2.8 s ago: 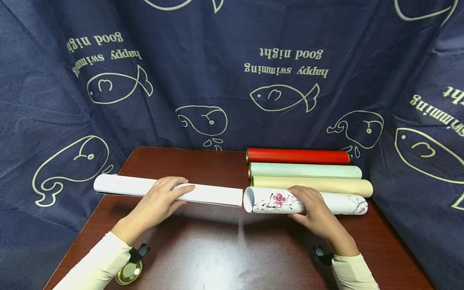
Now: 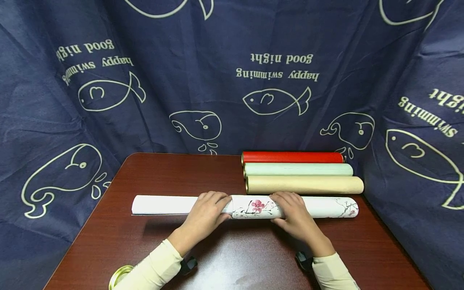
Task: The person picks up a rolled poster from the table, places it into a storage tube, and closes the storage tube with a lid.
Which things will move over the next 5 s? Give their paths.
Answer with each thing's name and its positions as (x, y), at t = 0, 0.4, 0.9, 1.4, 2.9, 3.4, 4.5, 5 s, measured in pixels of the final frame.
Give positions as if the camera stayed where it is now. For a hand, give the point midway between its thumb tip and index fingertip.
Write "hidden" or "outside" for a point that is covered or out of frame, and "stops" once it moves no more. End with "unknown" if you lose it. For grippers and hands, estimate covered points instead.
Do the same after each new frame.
rolled white poster: (193, 205) (196, 208) (198, 210) (212, 212) (217, 212) hidden hidden hidden
left hand: (235, 208) (223, 209) (198, 212) (216, 213) (213, 214) (231, 216) (230, 216) (232, 223)

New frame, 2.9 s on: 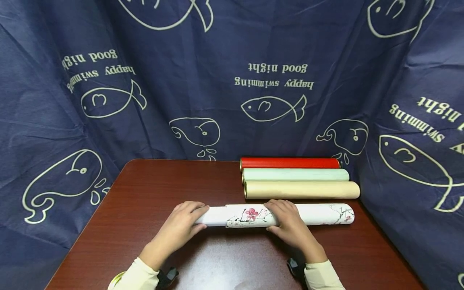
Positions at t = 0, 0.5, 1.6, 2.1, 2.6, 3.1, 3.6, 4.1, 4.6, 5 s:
round gold lid: (117, 282) (117, 282) (117, 282) (117, 282) (117, 282) (124, 284) (121, 285) (140, 256) (203, 226) (219, 222)
left hand: (212, 218) (230, 220) (228, 220) (231, 227) (187, 233) (145, 269) (138, 284) (153, 257) (213, 227) (230, 224)

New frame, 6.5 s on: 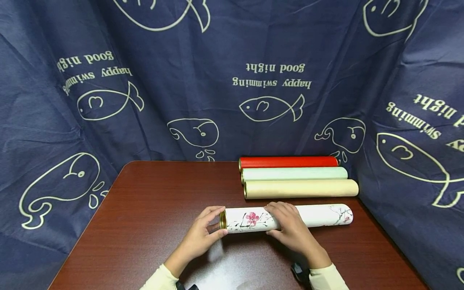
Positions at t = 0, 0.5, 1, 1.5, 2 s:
white floral storage tube: (289, 217) (289, 218) (292, 220) (292, 221) (304, 218)
round gold lid: (223, 220) (224, 222) (228, 226) (228, 227) (241, 225)
left hand: (231, 220) (231, 222) (235, 225) (236, 227) (208, 220)
right hand: (270, 221) (271, 223) (275, 225) (275, 226) (284, 222)

